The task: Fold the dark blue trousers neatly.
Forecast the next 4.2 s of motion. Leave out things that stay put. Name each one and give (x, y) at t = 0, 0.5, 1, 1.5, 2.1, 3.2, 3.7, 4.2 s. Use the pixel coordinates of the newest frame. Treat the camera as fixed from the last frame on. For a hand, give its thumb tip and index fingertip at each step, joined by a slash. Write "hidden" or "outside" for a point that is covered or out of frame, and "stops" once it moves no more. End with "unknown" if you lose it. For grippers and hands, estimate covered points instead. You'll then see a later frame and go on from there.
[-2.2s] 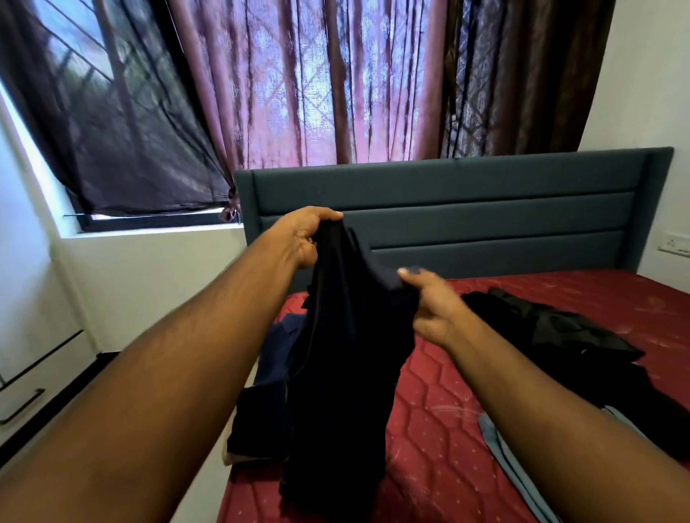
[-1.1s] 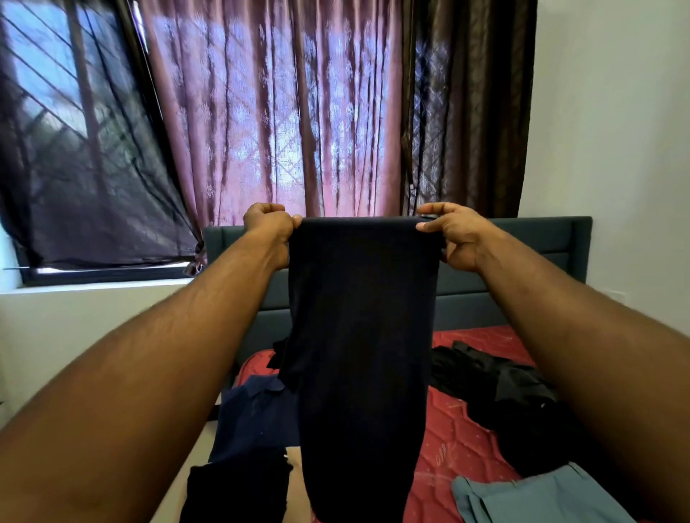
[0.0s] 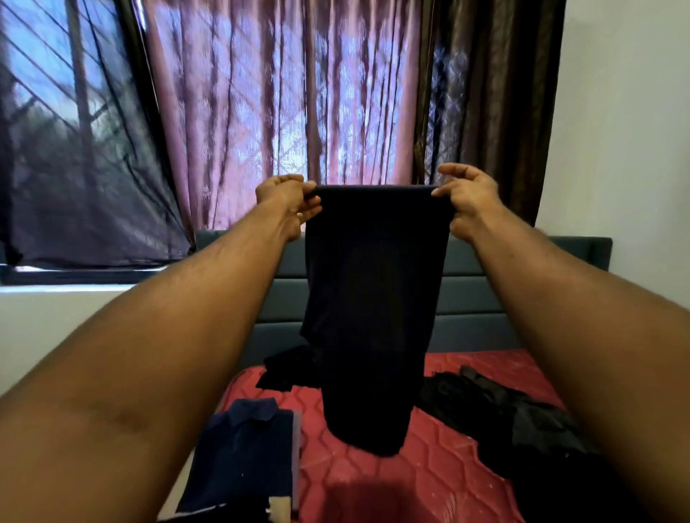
dark blue trousers: (374, 313) outside outside outside outside outside outside outside
left hand: (314, 189)/(304, 180) outside outside outside outside outside outside outside
right hand: (434, 201)/(436, 171) outside outside outside outside outside outside outside

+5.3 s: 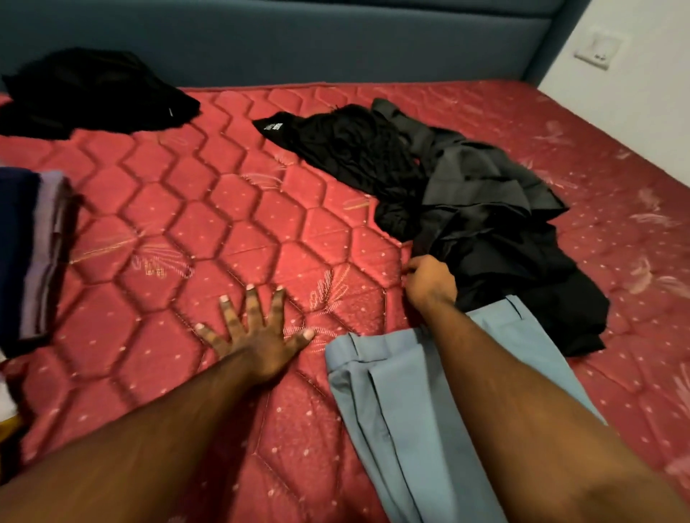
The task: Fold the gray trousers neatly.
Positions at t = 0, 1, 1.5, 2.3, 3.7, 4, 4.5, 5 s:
gray trousers: (474, 189) outside hidden outside hidden hidden hidden hidden
left hand: (312, 328)/(279, 287) outside outside outside outside outside outside outside
right hand: (411, 277)/(402, 268) outside outside outside outside outside unknown

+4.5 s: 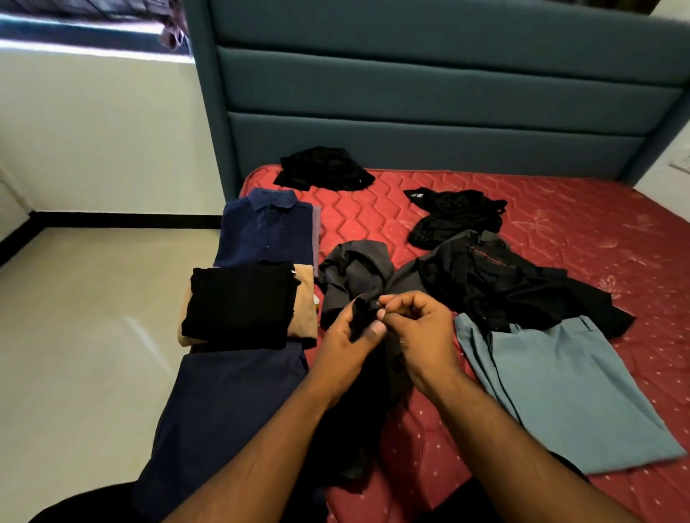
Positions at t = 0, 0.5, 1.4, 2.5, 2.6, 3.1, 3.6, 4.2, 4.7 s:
gray trousers: (367, 340) (371, 325) (402, 140) outside outside hidden outside outside (358, 348)
left hand: (381, 329)/(377, 304) (374, 287)/(376, 271) (287, 109)/(282, 99) unknown
right hand: (380, 316)/(387, 313) (382, 287)/(373, 266) outside unknown

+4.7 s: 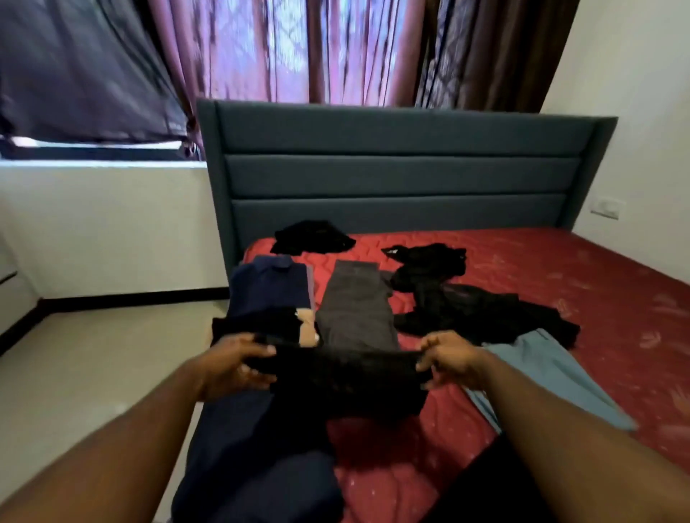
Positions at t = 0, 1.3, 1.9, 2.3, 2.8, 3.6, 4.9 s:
gray trousers: (356, 345) (364, 349) (363, 364) (358, 429) (343, 436) (348, 465) (340, 458)
left hand: (272, 359)/(275, 353) (339, 308)/(324, 309) (351, 303)/(356, 302) (337, 405)/(336, 397) (287, 438)/(279, 420) (302, 424)/(310, 429) (354, 493)/(357, 459)
right hand: (425, 371)/(420, 356) (376, 304)/(386, 308) (397, 305)/(390, 300) (391, 408)/(390, 416) (406, 451)/(395, 443) (399, 443)/(396, 440) (387, 431)/(382, 418)

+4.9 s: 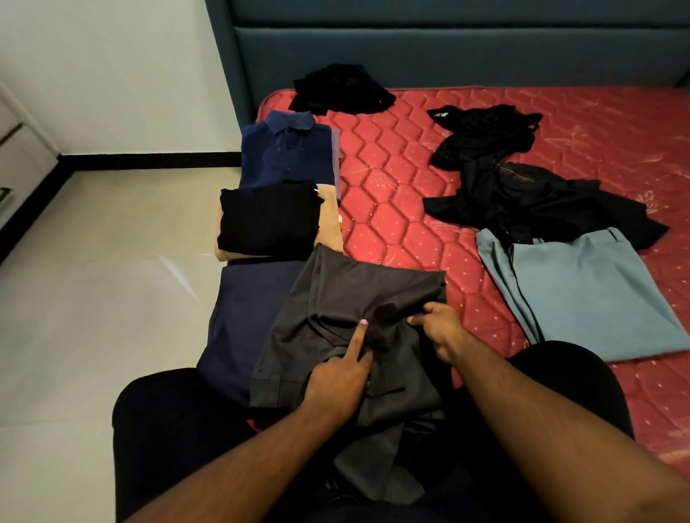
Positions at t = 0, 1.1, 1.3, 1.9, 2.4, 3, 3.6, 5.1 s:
gray trousers: (356, 345) (372, 353) (378, 354) (377, 344) (399, 209) outside (482, 31) (408, 218)
left hand: (367, 378)/(373, 349) (354, 312)/(340, 295) (341, 288)/(321, 283) (344, 230)/(347, 230) outside outside outside (386, 135)/(386, 129)
right hand: (408, 325)/(404, 313) (412, 319)/(417, 304) (420, 294)/(416, 278) (439, 267)/(427, 252) outside outside outside (460, 143)/(461, 139)

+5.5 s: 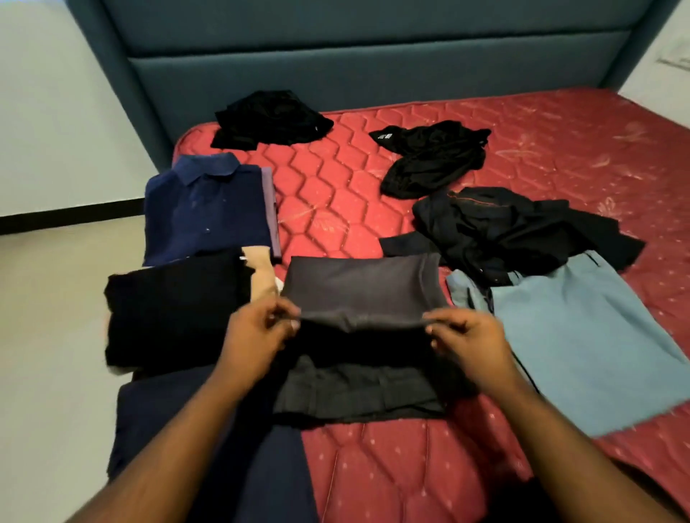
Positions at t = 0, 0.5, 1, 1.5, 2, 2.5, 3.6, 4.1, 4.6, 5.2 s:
gray trousers: (361, 334) (371, 343) (367, 326) (383, 351) (394, 348) (398, 364) (399, 401) (405, 405) (592, 317) (559, 333)
left hand: (291, 331)/(296, 321) (302, 458)/(313, 397) (358, 377)/(369, 360) (321, 488)/(344, 421) (349, 452)/(372, 404) (352, 506)/(383, 430) (358, 340)/(318, 319) (358, 351)/(338, 311) (521, 278)/(490, 247) (515, 314)/(460, 286)
right hand: (430, 334)/(422, 324) (449, 406)/(451, 396) (430, 317)/(443, 317) (473, 380)/(476, 370) (490, 353)/(507, 342) (429, 386)/(433, 380) (463, 363)/(478, 356) (459, 350)/(465, 337) (653, 246)/(652, 232) (622, 306)/(640, 308)

